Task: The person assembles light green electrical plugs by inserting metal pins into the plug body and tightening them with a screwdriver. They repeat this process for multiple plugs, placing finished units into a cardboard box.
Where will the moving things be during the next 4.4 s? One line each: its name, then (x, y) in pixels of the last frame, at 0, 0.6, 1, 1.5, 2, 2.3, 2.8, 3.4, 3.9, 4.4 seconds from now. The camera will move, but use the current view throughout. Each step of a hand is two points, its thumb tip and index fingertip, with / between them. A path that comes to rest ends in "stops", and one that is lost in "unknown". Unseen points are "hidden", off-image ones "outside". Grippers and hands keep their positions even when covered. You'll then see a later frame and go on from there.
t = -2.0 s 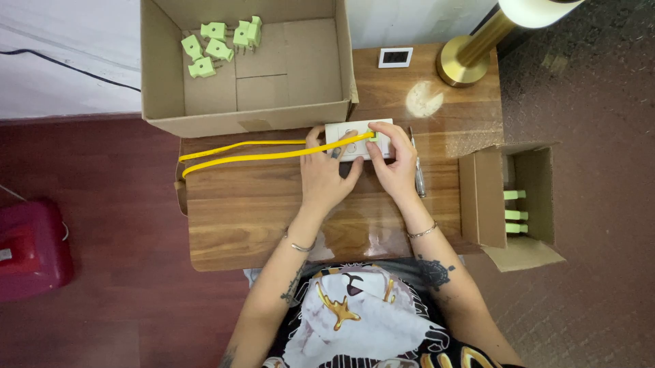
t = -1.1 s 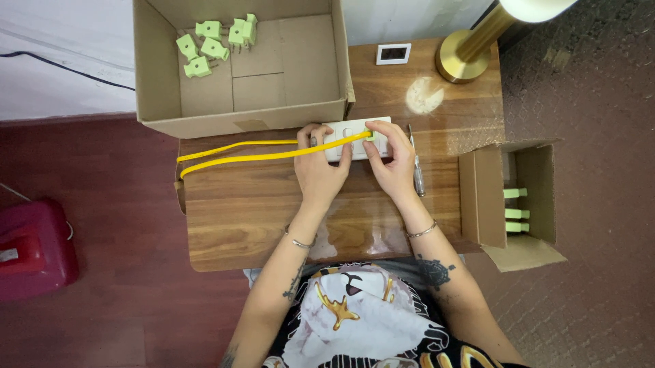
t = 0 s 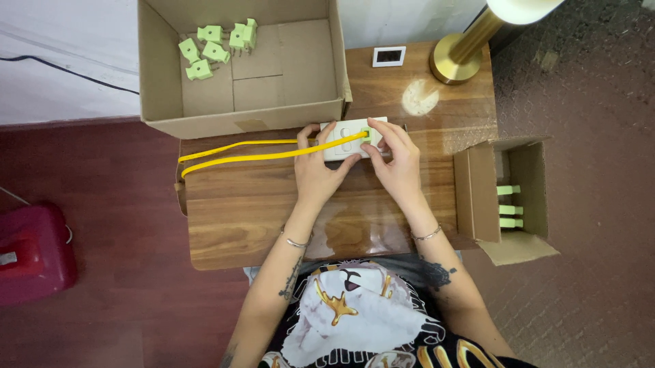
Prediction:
light green plug body: (365, 136) (368, 133) (369, 133) (369, 133) (369, 133) (373, 130) (368, 150) (362, 189) stops
light green plug cover: (365, 139) (368, 137) (369, 137) (369, 137) (369, 137) (373, 134) (368, 153) (362, 188) stops
yellow electrical cable: (259, 156) (260, 157) (260, 156) (261, 157) (261, 157) (263, 150) (262, 168) (260, 185) stops
left hand: (360, 157)/(334, 123) (359, 156)/(334, 122) (361, 155)/(336, 122) (361, 156)/(335, 123) (361, 156)/(335, 123) (361, 155)/(335, 123) (358, 158)/(334, 129) (371, 209)/(370, 203) (359, 198)/(361, 188) (367, 199)/(360, 185)
right hand: (364, 145)/(369, 121) (366, 143)/(362, 127) (366, 141)/(362, 128) (367, 141)/(364, 126) (368, 141)/(364, 126) (372, 138)/(366, 124) (367, 154)/(361, 140) (367, 196)/(363, 182) (365, 202)/(363, 183) (408, 173)/(421, 167)

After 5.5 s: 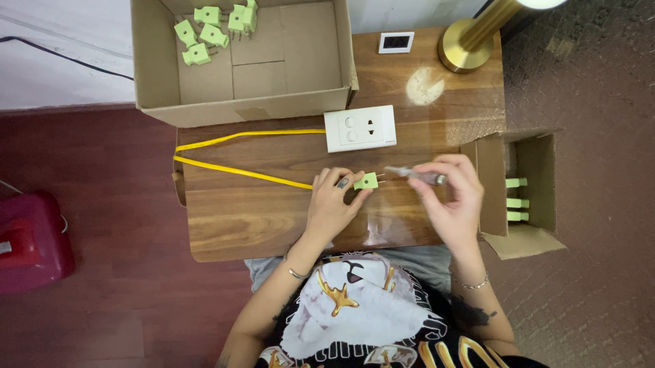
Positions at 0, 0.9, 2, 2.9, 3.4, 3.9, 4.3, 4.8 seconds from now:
clear-handled screwdriver: (416, 175) (386, 172) (378, 179) (374, 183) (375, 184) (374, 178) (374, 188) (373, 175)
right hand: (410, 178)/(417, 169) (376, 174)/(381, 164) (369, 181)/(371, 181) (365, 193)/(368, 182) (363, 193)/(369, 178) (384, 178)/(361, 166) (360, 200)/(372, 184) (376, 185)/(364, 166)

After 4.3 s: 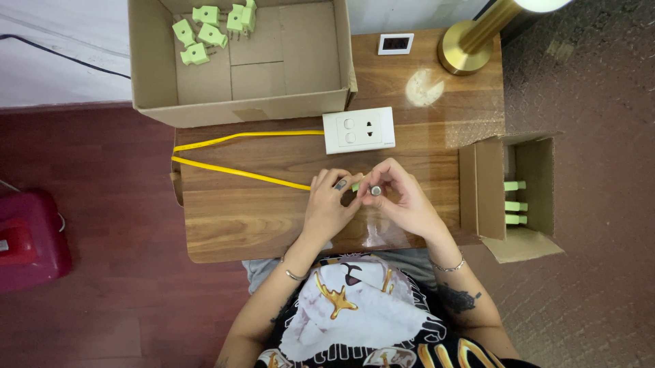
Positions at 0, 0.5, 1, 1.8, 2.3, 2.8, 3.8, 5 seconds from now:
clear-handled screwdriver: (372, 190) (372, 176) (371, 187) (373, 183) (379, 184) (374, 177) stops
right hand: (359, 201)/(370, 185) (374, 186)/(363, 167) (363, 195)/(365, 182) (367, 189)/(364, 178) (364, 194)/(377, 178) (378, 179)/(361, 174) (385, 178)/(362, 168) (371, 185)/(365, 170)

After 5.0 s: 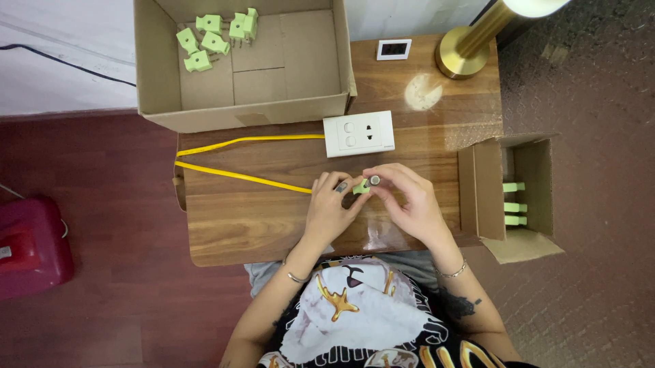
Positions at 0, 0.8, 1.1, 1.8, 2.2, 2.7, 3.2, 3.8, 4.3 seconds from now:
light green plug cover: (361, 186) (365, 185) (366, 185) (365, 186) (365, 180) (366, 185) (365, 193) (365, 194) (372, 177)
clear-handled screwdriver: (372, 182) (423, 163) (418, 149) stops
left hand: (368, 196)/(362, 181) (368, 195)/(363, 180) (368, 195)/(362, 180) (367, 196)/(362, 180) (365, 193)/(362, 176) (366, 196)/(363, 178) (363, 205)/(363, 187) (345, 200)/(348, 196) (346, 199)/(347, 196)
right hand: (371, 187)/(365, 173) (424, 170)/(433, 167) (423, 167)/(429, 166) (398, 183)/(393, 174) (391, 183)/(386, 171) (393, 181)/(388, 169) (374, 199)/(371, 184) (370, 201)/(368, 185) (378, 187)/(376, 171)

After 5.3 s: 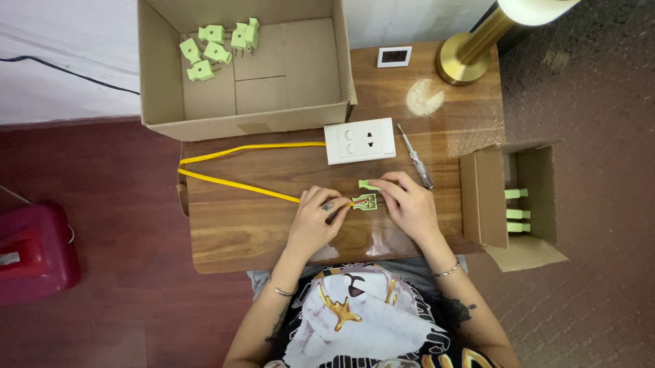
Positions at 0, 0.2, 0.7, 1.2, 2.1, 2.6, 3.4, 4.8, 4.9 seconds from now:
light green plug cover: (369, 185) (369, 186) (382, 177) stops
right hand: (381, 188)/(372, 184) (379, 188)/(372, 184) (391, 184)/(384, 178) (388, 192)/(383, 191) (382, 196)/(379, 196) (389, 190)/(386, 188) (379, 206)/(379, 202) (389, 195)/(387, 192) (386, 197)/(383, 193)

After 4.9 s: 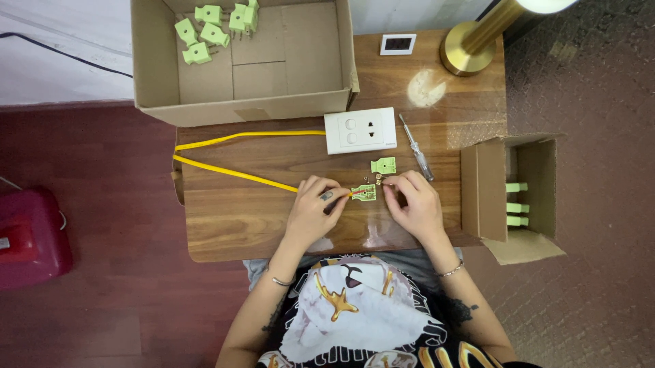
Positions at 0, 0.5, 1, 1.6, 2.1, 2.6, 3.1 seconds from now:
left hand: (345, 198)/(348, 195) (339, 199)/(347, 196) (333, 186)/(343, 182) (355, 171)/(364, 164) (351, 167)/(359, 160) (334, 175)/(343, 168) (251, 272)/(246, 290)
right hand: (386, 188)/(383, 184) (374, 198)/(375, 185) stops

